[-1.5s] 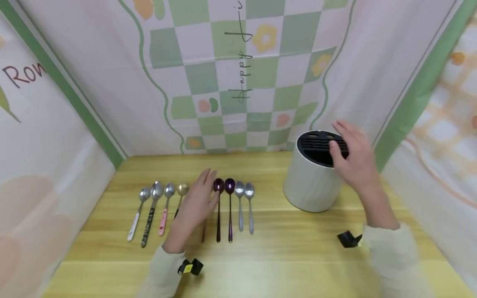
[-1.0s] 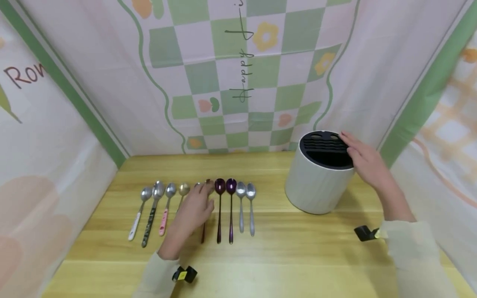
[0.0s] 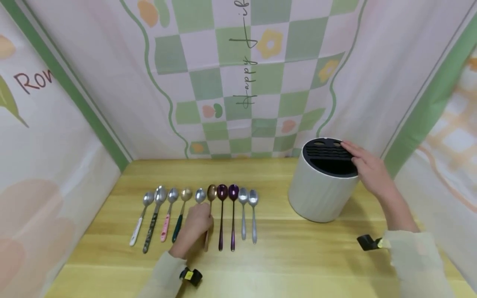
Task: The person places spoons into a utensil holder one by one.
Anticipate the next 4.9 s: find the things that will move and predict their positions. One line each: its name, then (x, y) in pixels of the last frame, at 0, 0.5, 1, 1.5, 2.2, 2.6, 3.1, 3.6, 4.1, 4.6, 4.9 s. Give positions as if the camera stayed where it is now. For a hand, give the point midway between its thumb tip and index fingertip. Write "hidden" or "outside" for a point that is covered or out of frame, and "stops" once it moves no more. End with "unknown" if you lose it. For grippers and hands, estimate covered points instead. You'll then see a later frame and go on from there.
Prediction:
long copper spoon: (209, 214) (208, 207) (216, 199) (226, 193) (250, 183) (269, 175) (290, 162) (311, 151) (330, 135) (343, 134) (348, 140)
left hand: (218, 220) (218, 213) (227, 206) (239, 200) (263, 191) (280, 183) (301, 171) (324, 161) (342, 145) (354, 142) (358, 148)

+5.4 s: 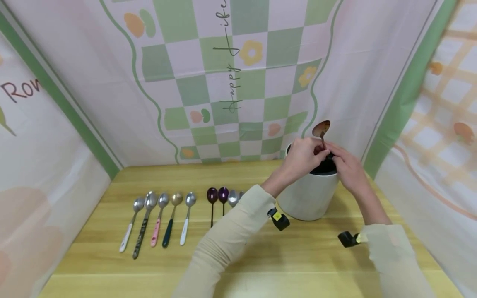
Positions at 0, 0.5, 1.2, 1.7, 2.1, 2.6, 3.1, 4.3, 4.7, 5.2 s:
long copper spoon: (324, 145) (324, 143) (323, 152) (311, 154) stops
long purple spoon: (212, 215) (212, 215) (212, 215) (212, 215) (212, 215) (212, 215) (212, 215) (212, 215) (206, 219) (203, 219)
left hand: (337, 152) (337, 155) (332, 154) (320, 157) (315, 155) (292, 165) (266, 180) (224, 213) (221, 221) (221, 223)

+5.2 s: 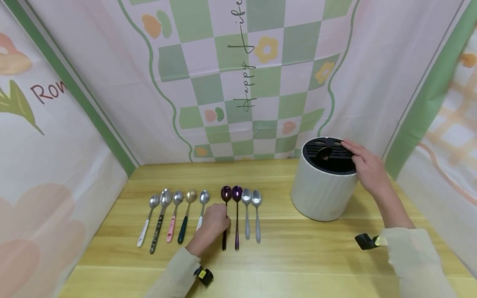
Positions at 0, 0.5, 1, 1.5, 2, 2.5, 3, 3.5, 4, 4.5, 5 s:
long purple spoon: (225, 216) (224, 215) (221, 215) (224, 216) (227, 213) (243, 213) (271, 206) (295, 192) (317, 177) (336, 161) (347, 144)
left hand: (234, 221) (233, 221) (230, 218) (235, 215) (244, 207) (254, 204) (270, 199) (291, 192) (316, 182) (335, 166) (350, 151)

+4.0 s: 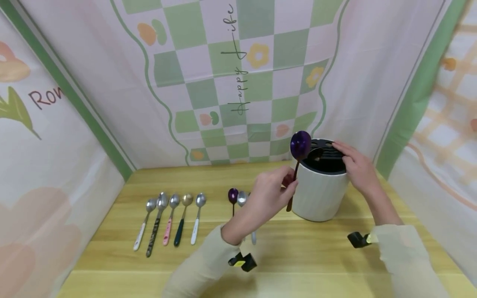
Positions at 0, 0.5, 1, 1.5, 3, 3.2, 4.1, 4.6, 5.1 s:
long purple spoon: (295, 172) (312, 159) (326, 144) (334, 136) (330, 142) (331, 144) (328, 155) (321, 161) (320, 165)
left hand: (307, 181) (324, 166) (338, 151) (348, 141) (343, 143) (343, 142) (339, 153) (329, 158) (303, 165)

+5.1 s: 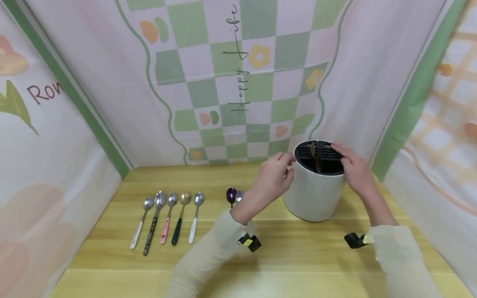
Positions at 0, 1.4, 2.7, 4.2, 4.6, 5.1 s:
long purple spoon: (231, 201) (231, 201) (228, 212) (241, 197) (249, 190) (265, 180)
left hand: (303, 165) (241, 208) (239, 219) (254, 201) (264, 195) (279, 186)

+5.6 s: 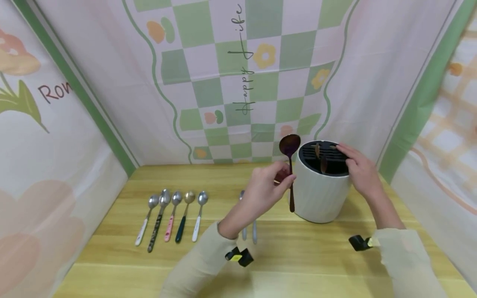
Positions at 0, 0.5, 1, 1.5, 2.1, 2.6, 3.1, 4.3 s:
long purple spoon: (291, 171) (305, 157) (325, 144) (338, 136) (338, 141) (337, 140) (333, 146) (326, 154)
left hand: (303, 176) (319, 162) (339, 148) (352, 137) (353, 141) (351, 140) (348, 138) (333, 150)

